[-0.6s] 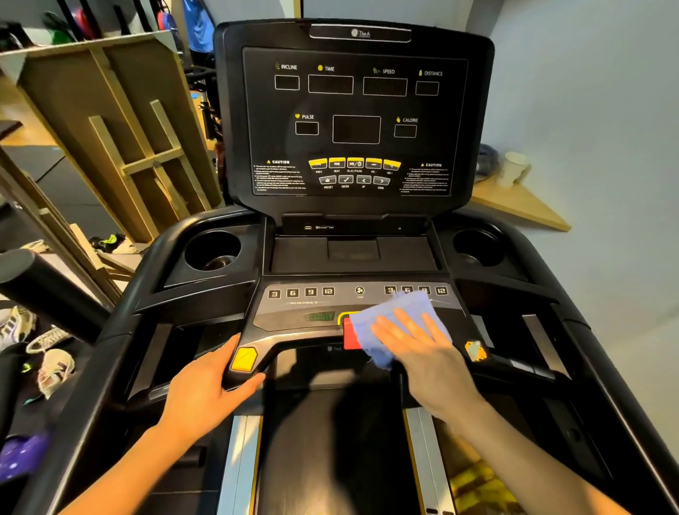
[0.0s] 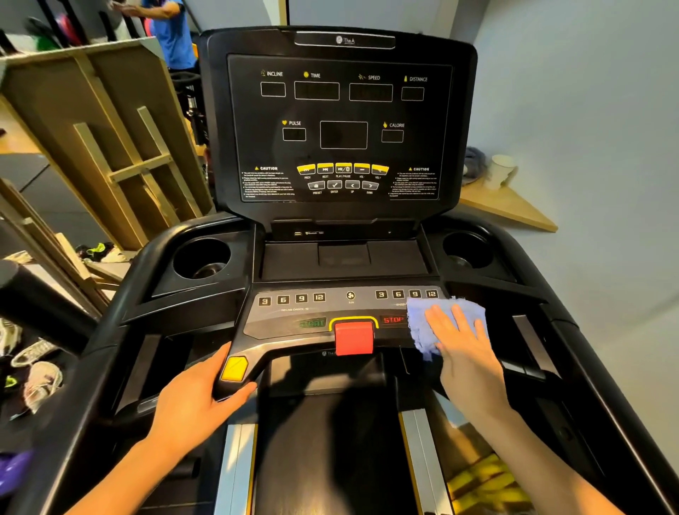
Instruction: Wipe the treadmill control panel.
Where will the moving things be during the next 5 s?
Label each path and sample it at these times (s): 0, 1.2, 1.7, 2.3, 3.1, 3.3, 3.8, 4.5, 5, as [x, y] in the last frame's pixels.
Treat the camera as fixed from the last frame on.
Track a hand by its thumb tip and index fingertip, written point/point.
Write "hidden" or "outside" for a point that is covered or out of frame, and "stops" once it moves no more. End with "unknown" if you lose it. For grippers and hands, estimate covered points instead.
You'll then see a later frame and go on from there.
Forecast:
light blue cloth: [446, 325] [329, 294] [256, 326] [262, 352] [439, 332] [440, 328] [442, 317] [374, 290] [290, 301]
left hand: [252, 384]/[236, 341] [251, 380]/[239, 340] [245, 390]/[230, 383] [253, 390]/[248, 366] [255, 387]/[238, 340] [252, 388]/[232, 341] [255, 387]/[237, 340] stops
right hand: [446, 359]/[436, 318] [312, 313]/[306, 269] [243, 357]/[227, 309] [265, 382]/[238, 361] [465, 360]/[430, 332] unknown

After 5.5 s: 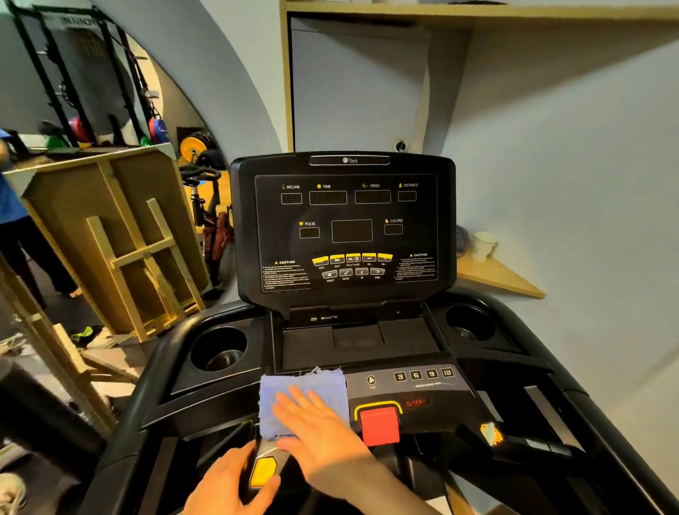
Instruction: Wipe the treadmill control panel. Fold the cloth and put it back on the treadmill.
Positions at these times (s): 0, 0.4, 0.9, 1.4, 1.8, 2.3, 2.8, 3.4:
light blue cloth: [303, 404] [312, 409] [311, 411] [315, 403] [343, 314] [358, 330] [358, 337] [361, 340]
left hand: [283, 473]/[272, 431] [281, 386]/[275, 390] [285, 403]/[267, 402] [292, 377]/[287, 377] [317, 305]/[318, 302] [333, 321]/[332, 318] [337, 327]/[316, 326] [338, 353]/[326, 350]
right hand: [280, 431]/[274, 396] [340, 378]/[340, 363] [331, 394]/[332, 375] [346, 390]/[347, 375] [367, 311]/[365, 297] [378, 322]/[375, 311] [380, 325]/[394, 320] [383, 340]/[392, 331]

